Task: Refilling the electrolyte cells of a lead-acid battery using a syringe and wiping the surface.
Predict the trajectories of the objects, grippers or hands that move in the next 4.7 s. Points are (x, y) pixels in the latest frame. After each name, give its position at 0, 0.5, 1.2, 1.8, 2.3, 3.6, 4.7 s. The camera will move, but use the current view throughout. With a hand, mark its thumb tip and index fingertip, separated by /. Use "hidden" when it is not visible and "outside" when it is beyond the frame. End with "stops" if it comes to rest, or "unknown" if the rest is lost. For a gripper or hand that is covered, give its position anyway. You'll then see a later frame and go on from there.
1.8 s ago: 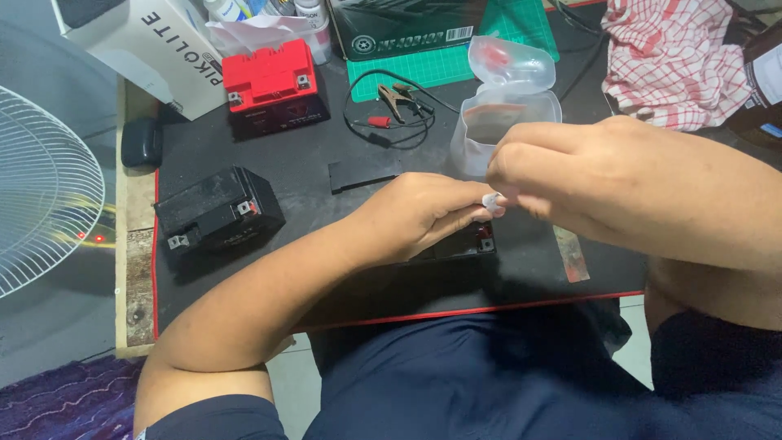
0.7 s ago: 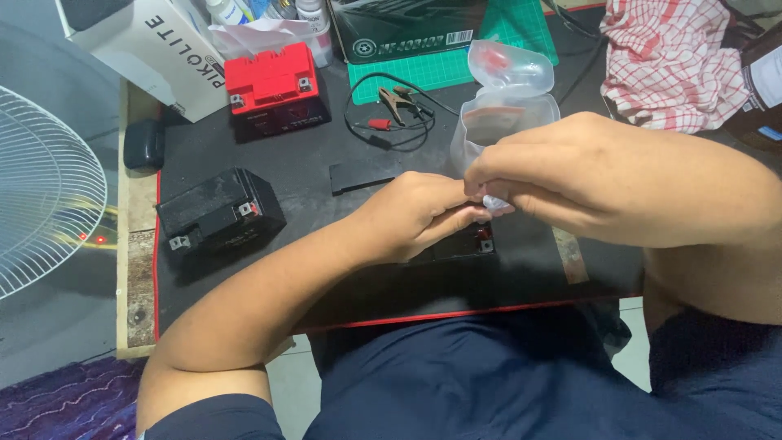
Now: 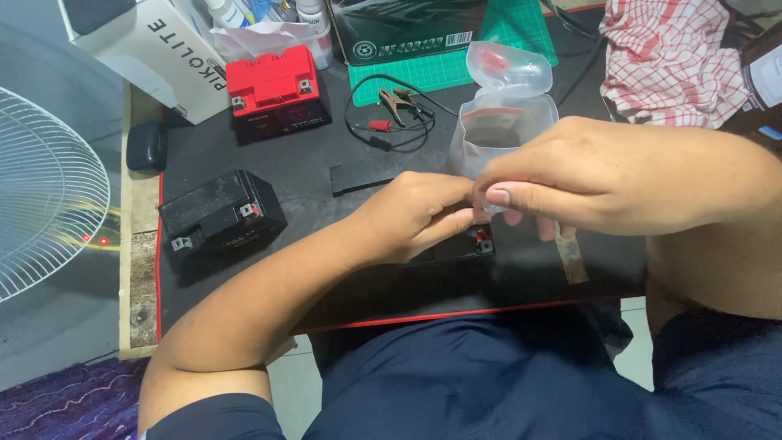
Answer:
larger clear syringe with blue needle hub: (492, 208) (505, 201) (635, 111) (624, 56) (586, 59) (509, 203) (499, 201)
left hand: (472, 217)/(484, 210) (473, 213)/(443, 205) (466, 210)/(442, 208) (465, 210)/(440, 212) (466, 214)/(439, 214) (466, 212)/(453, 212) (317, 136)/(358, 174)
right hand: (493, 198)/(520, 228) (528, 169)/(511, 208) (746, 19)/(620, 97) outside/(630, 43) (633, 13)/(603, 39) (550, 191)/(530, 211) (535, 209)/(499, 193)

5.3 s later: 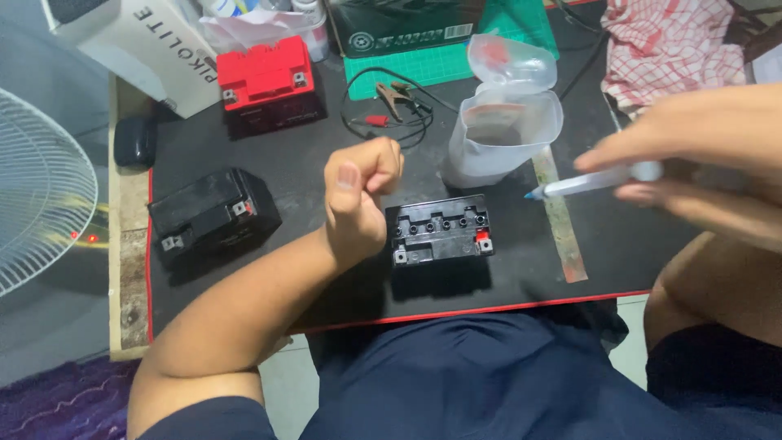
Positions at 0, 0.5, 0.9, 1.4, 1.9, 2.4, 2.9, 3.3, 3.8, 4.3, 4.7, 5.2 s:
larger clear syringe with blue needle hub: (593, 181) (659, 149) (564, 198) (564, 198) (564, 198) (564, 198) (564, 198) (564, 198) (564, 198) (564, 198) hidden hidden
thin white syringe: (632, 147) (632, 147) (632, 147) (632, 147) (632, 147) (673, 243) (620, 133) (524, 170) (524, 170) (524, 170) hidden hidden
red and white checkered cloth: (670, 51) (670, 51) (670, 51) (685, 60) (717, 98) (702, 97) (702, 97) (702, 97) (686, 108) (745, 176) (542, 187) (524, 169)
left hand: (352, 164)/(370, 195) (401, 207)/(394, 228) (402, 202)/(392, 226) (406, 201)/(395, 224) (405, 200)/(397, 224) (403, 201)/(394, 225) (404, 202)/(394, 226) (405, 206)/(398, 228) (410, 203)/(405, 226) (410, 208)/(401, 234) (439, 255)/(418, 257) (452, 270)/(434, 195)
right hand: (631, 191)/(587, 167) (663, 181)/(682, 167) (585, 230)/(596, 201) (728, 99)/(718, 96) outside (663, 229)/(685, 198) (633, 157)/(619, 146) (582, 186)/(544, 155) (695, 149)/(720, 121) (639, 189)/(652, 229) (538, 249)/(563, 243) (472, 265)/(472, 217)

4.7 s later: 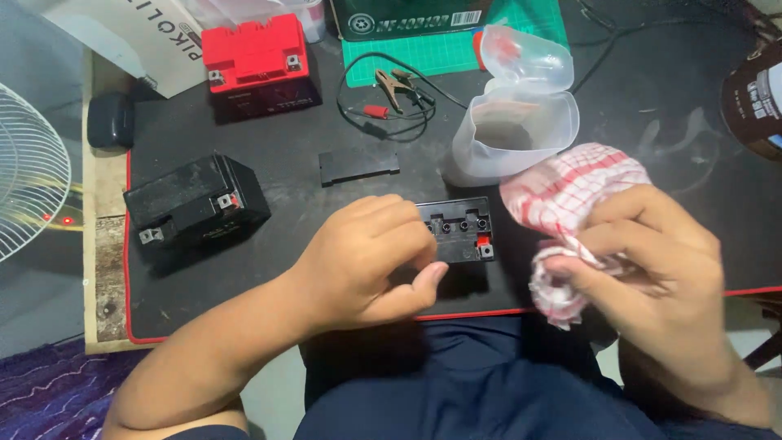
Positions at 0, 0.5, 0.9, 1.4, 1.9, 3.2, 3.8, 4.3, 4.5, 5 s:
red and white checkered cloth: (572, 208) (549, 183) (540, 192) (533, 197) (530, 181) (505, 198) (522, 194) (505, 186) (495, 189) (507, 198)
left hand: (439, 263)/(417, 264) (450, 275)/(435, 195) (447, 272)/(421, 168) (446, 273)/(423, 170) (427, 275)/(429, 183) (426, 281)/(416, 171) (427, 282)/(416, 174) (427, 281)/(418, 175) (426, 279)/(419, 175) (417, 278)/(418, 175)
right hand: (543, 259)/(570, 254) (471, 271)/(474, 221) (461, 269)/(473, 230) (495, 262)/(496, 236) (498, 238)/(496, 220) (468, 238)/(477, 221) (470, 247)/(474, 229) (470, 233)/(466, 217) (444, 243)/(438, 218) (428, 256)/(434, 218)

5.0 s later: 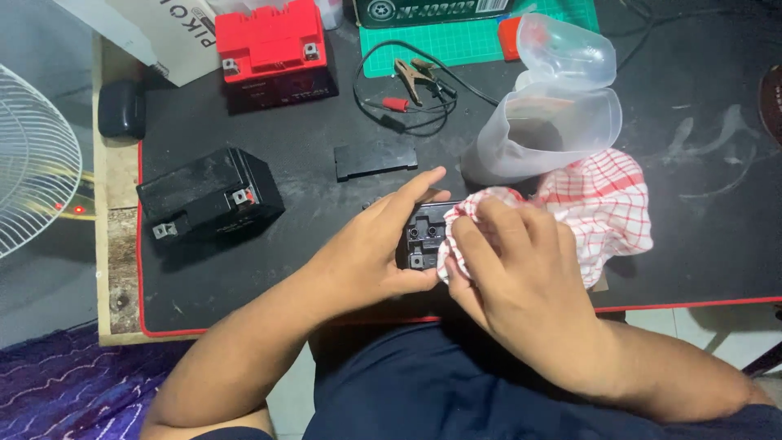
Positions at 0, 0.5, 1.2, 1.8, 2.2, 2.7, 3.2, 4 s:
red and white checkered cloth: (560, 210) (553, 211) (555, 211) (567, 210) (555, 207) (552, 208) (553, 208) (573, 219)
right hand: (450, 258)/(458, 219) (441, 249)/(449, 232) (441, 245)/(444, 229) (446, 263)/(448, 224) (453, 271)/(450, 232) (471, 264)/(462, 224) (463, 256)/(463, 228) (565, 258)/(569, 215)

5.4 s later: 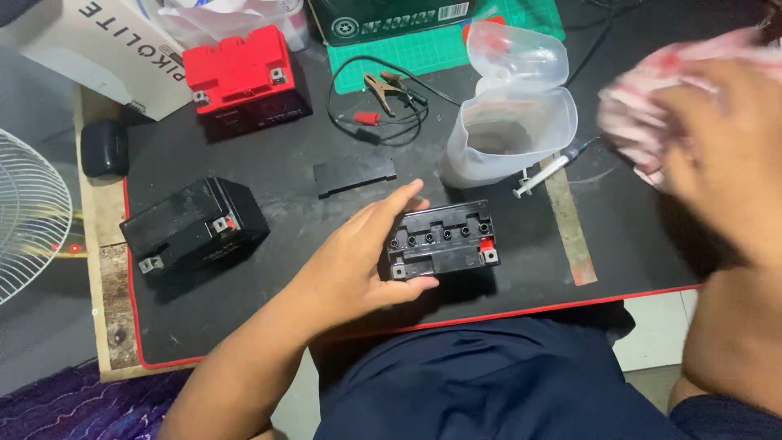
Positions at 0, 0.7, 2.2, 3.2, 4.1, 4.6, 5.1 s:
larger clear syringe with blue needle hub: (545, 172) (627, 232) (517, 241) (507, 233) (505, 230) stops
red and white checkered cloth: (672, 104) (751, 110) stops
left hand: (431, 291)/(418, 188) (419, 281)/(406, 234) (472, 233)/(503, 213) (488, 247)/(503, 208) (495, 242)/(501, 228) (494, 240)/(502, 223) (493, 237)/(507, 219)
right hand: (675, 145)/(656, 97) (606, 226)/(613, 205) (514, 240)/(508, 227) (512, 238)/(503, 217) (526, 223)/(535, 229) (525, 228)/(547, 228) (548, 215)/(528, 211)

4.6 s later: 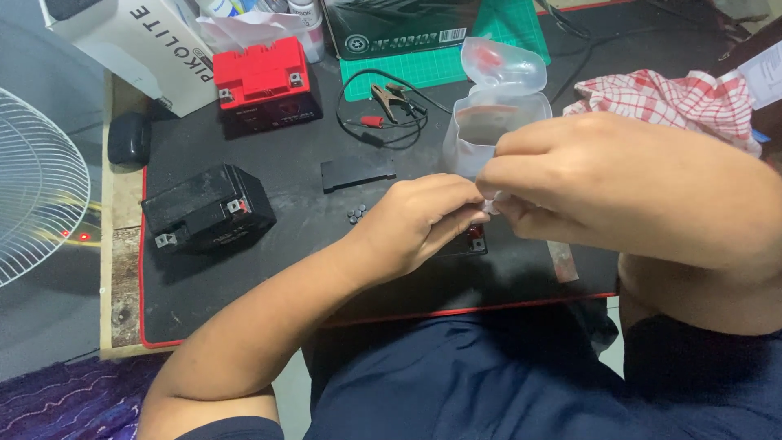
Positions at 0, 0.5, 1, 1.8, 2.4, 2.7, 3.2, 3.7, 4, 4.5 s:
right hand: (507, 205)/(526, 205) (526, 189)/(509, 187) (522, 183)/(509, 185) (533, 189)/(521, 193) (532, 188)/(520, 191) (531, 190)/(519, 191) (528, 190)/(514, 189) (530, 189)/(506, 186) (520, 185)/(498, 190) (511, 193)/(489, 192)

